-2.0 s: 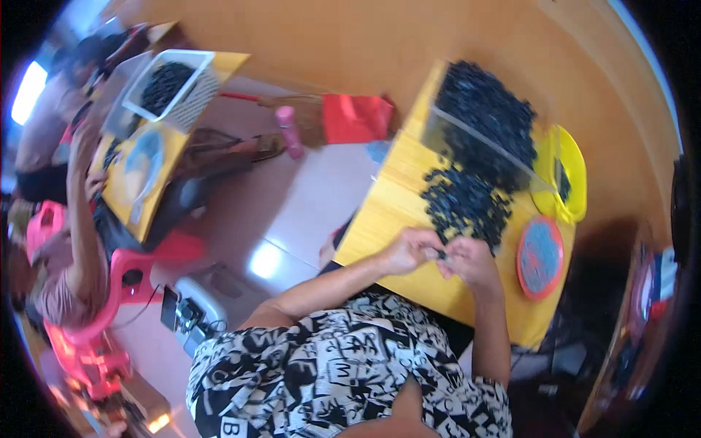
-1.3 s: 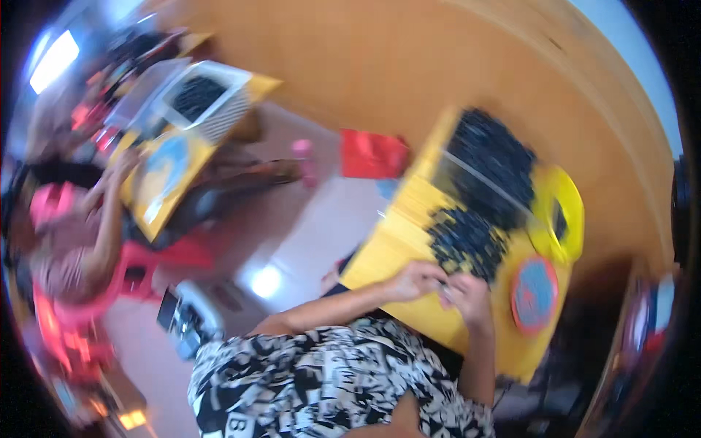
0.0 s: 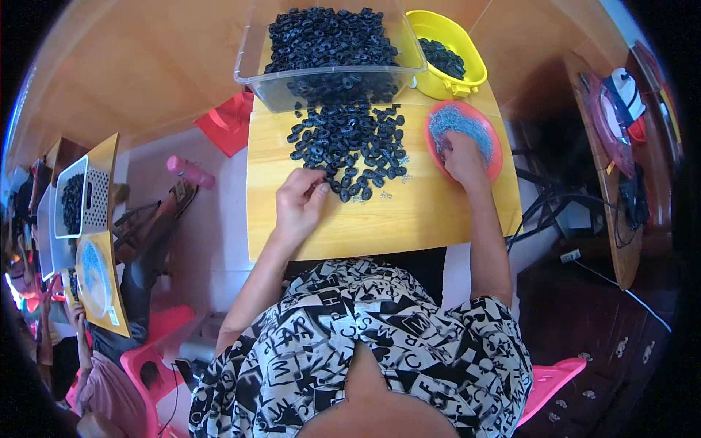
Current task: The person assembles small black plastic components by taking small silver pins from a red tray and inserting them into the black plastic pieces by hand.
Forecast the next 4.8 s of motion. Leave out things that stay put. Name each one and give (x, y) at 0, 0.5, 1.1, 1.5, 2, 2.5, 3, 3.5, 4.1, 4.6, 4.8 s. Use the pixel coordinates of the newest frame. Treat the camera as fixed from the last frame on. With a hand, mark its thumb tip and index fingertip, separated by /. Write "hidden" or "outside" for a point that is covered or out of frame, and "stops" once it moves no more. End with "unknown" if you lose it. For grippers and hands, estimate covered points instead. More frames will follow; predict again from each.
black oval plastic piece: hidden hidden (314, 179) (316, 188) (316, 189) (316, 189) (317, 189) (320, 189) (332, 201) stops
small silver pin: hidden hidden hidden hidden (420, 165) (410, 177) (399, 190) (393, 204) (338, 200) hidden hidden
left hand: (326, 184)/(324, 175) (339, 151)/(337, 138) (316, 180)/(317, 169) (316, 191)/(316, 180) (317, 193)/(317, 183) (317, 193)/(317, 182) (319, 192)/(319, 181) (321, 194)/(321, 183) (333, 208)/(334, 198) (338, 212)/(342, 204) (338, 210)/(340, 199)
right hand: (448, 151)/(448, 142) (448, 149)/(445, 143) (452, 146)/(452, 144) (455, 150)/(452, 143) (424, 166)/(425, 161) (397, 183)/(399, 177) (402, 196)/(406, 186) (399, 210)/(399, 198) (345, 200)/(339, 194) (343, 210)/(347, 206) (346, 200)/(349, 195)

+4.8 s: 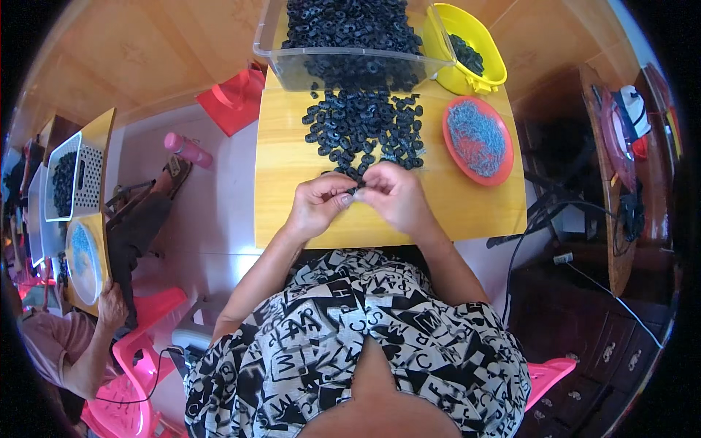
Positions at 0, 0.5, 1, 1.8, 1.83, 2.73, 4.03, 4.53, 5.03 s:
black oval plastic piece: (352, 191) (341, 181) (341, 179) (341, 180) (341, 180) (342, 183) hidden hidden hidden
black oval plastic piece: hidden hidden (365, 175) (353, 179) (351, 179) (346, 184) hidden hidden hidden
left hand: (352, 198)/(355, 187) (342, 186)/(342, 174) (337, 183)/(342, 170) (335, 186)/(339, 171) (336, 187)/(339, 171) (342, 184)/(347, 179) (336, 185)/(336, 171) (350, 157)/(348, 143) (390, 156)/(392, 152)
right hand: (362, 188)/(366, 184) (380, 146)/(381, 143) (367, 176)/(363, 171) (358, 180)/(353, 174) (358, 180)/(353, 174) (351, 187)/(354, 186) (479, 84)/(477, 86) (430, 174)/(433, 168) (407, 172)/(410, 162)

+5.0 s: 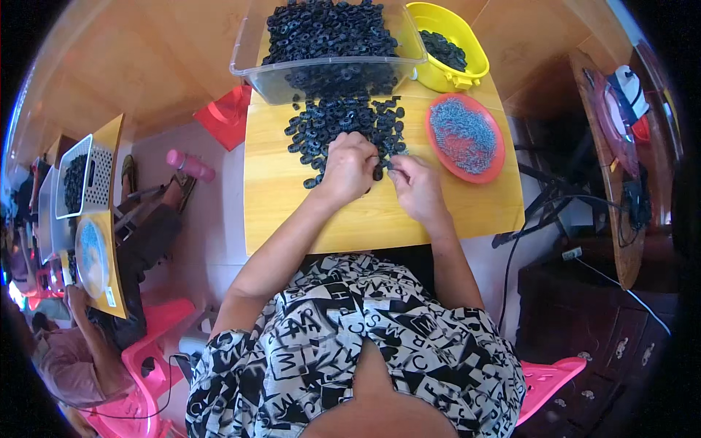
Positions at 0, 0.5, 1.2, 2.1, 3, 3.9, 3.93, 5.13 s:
black oval plastic piece: hidden hidden hidden hidden (318, 170) (332, 203) stops
left hand: (372, 159)/(374, 154) (367, 162)/(370, 161) (346, 162)/(345, 146) (332, 152)/(333, 140) (319, 176)/(315, 167) (334, 210)/(331, 201) (334, 209)/(331, 201) (335, 207)/(338, 197)
right hand: (391, 173)/(393, 163) (365, 173)/(367, 156) (407, 191)/(408, 180) (372, 157)/(371, 151) (383, 159)/(380, 154) (375, 181)/(371, 171) (375, 181)/(370, 171) (343, 200)/(339, 196)

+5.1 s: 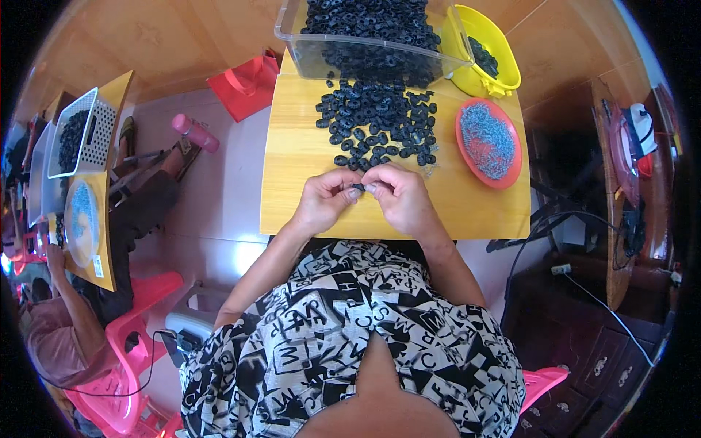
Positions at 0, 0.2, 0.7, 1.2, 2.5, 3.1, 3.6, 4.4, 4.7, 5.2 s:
left hand: (359, 192)/(364, 183) (357, 194)/(362, 187) (355, 183)/(358, 174) (353, 178)/(356, 170) (347, 179)/(353, 171) (350, 183)/(355, 177) (356, 185)/(354, 160) (379, 137)/(389, 117) (360, 141)/(376, 129) (360, 140)/(383, 122)
right hand: (371, 186)/(367, 182) (369, 187)/(367, 178) (371, 161)/(377, 155) (376, 123)/(382, 122) (358, 175)/(359, 178) (355, 180)/(357, 183) (500, 72)/(496, 74) (465, 146)/(464, 134) (466, 147)/(466, 136) (472, 142)/(471, 135)

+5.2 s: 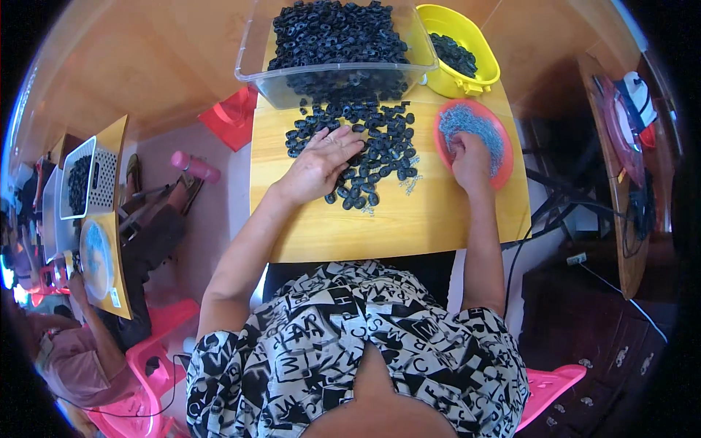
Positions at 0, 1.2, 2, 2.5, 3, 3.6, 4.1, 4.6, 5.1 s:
black oval plastic piece: hidden hidden hidden (346, 180) (348, 194) (327, 189) (323, 187) (323, 187) (329, 193)
left hand: (338, 162)/(358, 142) (347, 126)/(349, 119) (338, 165)/(345, 154) (337, 183)/(343, 169) (341, 201)/(344, 182) (322, 197)/(323, 183) (315, 196)/(319, 181) (315, 195)/(318, 181) (324, 198)/(327, 184)
right hand: (458, 146)/(456, 139) (468, 154)/(468, 149) (463, 155)/(462, 148) (395, 180)/(392, 171) (361, 190)/(359, 184) (361, 182)/(357, 162) (363, 134)/(356, 134) (360, 139)/(358, 136) (338, 187)/(335, 182)

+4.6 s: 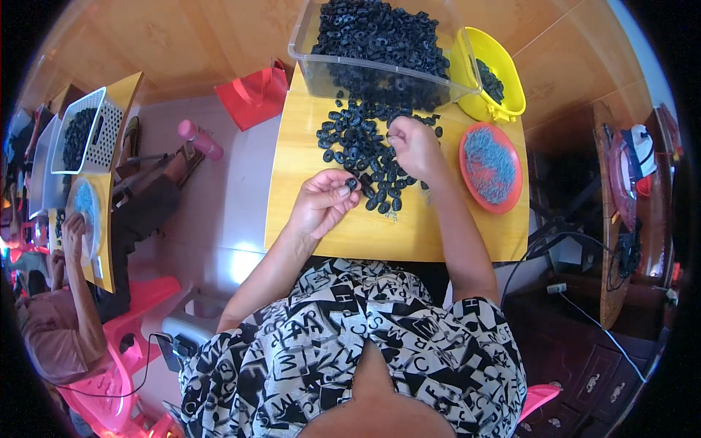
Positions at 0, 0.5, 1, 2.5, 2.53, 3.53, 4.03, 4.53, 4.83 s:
black oval plastic piece: (352, 183) (356, 190) (359, 194) (396, 175) (416, 160) hidden hidden hidden hidden
black oval plastic piece: hidden (363, 185) (362, 192) (397, 175) (418, 160) hidden hidden hidden hidden
black oval plastic piece: hidden hidden hidden hidden hidden (331, 130) (343, 171) (347, 176) (347, 177)
left hand: (343, 190)/(348, 176) (351, 194)/(355, 180) (353, 196)/(358, 185) (365, 204)/(365, 186) (362, 201)/(361, 183) (329, 132)/(325, 129) (341, 173)/(342, 163) (344, 181)/(346, 171) (343, 181)/(346, 172)
right hand: (390, 142)/(389, 139) (367, 186)/(364, 180) (368, 192)/(369, 191) (413, 173)/(412, 170) (433, 160)/(431, 157) (470, 168)/(473, 159) (487, 164)/(487, 161) (474, 170)/(471, 163) (437, 185)/(439, 176)

